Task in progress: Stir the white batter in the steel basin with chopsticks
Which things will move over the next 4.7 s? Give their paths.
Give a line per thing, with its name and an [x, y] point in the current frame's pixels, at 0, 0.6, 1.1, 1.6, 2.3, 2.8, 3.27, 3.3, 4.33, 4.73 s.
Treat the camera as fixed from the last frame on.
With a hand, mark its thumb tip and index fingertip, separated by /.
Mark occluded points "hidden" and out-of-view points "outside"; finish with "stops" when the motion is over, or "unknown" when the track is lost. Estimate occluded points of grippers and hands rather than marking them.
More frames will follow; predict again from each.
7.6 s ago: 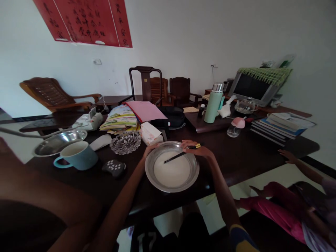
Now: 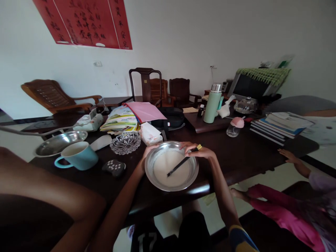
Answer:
black chopsticks with gold ends: [184, 160] [188, 157] [187, 149] [182, 157] [179, 151] [182, 151] [183, 152] [184, 151] [182, 157] [190, 148]
right hand: [185, 156]/[186, 157] [188, 153]/[189, 154] [187, 144]/[188, 146] [183, 153]/[184, 153] [180, 148]/[182, 148] [183, 147]/[184, 146] [185, 145]/[186, 145] [186, 145]/[187, 145] [184, 153]/[185, 153] [189, 143]/[191, 145]

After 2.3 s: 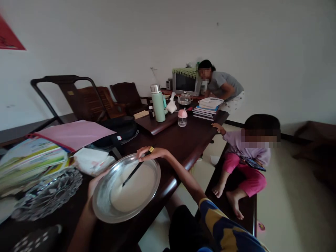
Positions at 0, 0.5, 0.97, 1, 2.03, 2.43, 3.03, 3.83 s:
black chopsticks with gold ends: [138, 167] [142, 164] [142, 165] [143, 163] [143, 171] [149, 158] [144, 161] [148, 161]
right hand: [138, 163]/[140, 162] [141, 160]/[141, 158] [143, 157]/[143, 157] [144, 156]/[144, 156] [143, 166]/[144, 165] [146, 153]/[149, 154] [143, 157]/[145, 157] [145, 156]/[148, 157]

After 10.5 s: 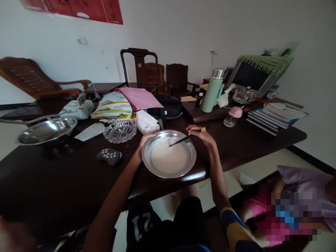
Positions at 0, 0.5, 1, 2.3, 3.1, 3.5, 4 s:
black chopsticks with gold ends: [187, 138] [180, 140] [184, 145] [179, 143] [187, 138] [180, 139] [180, 147]
right hand: [187, 132]/[189, 135] [181, 137]/[182, 138] [184, 140]/[186, 141] [181, 140]/[182, 141] [186, 134]/[188, 136] [181, 137]/[183, 138] [182, 143]/[182, 143]

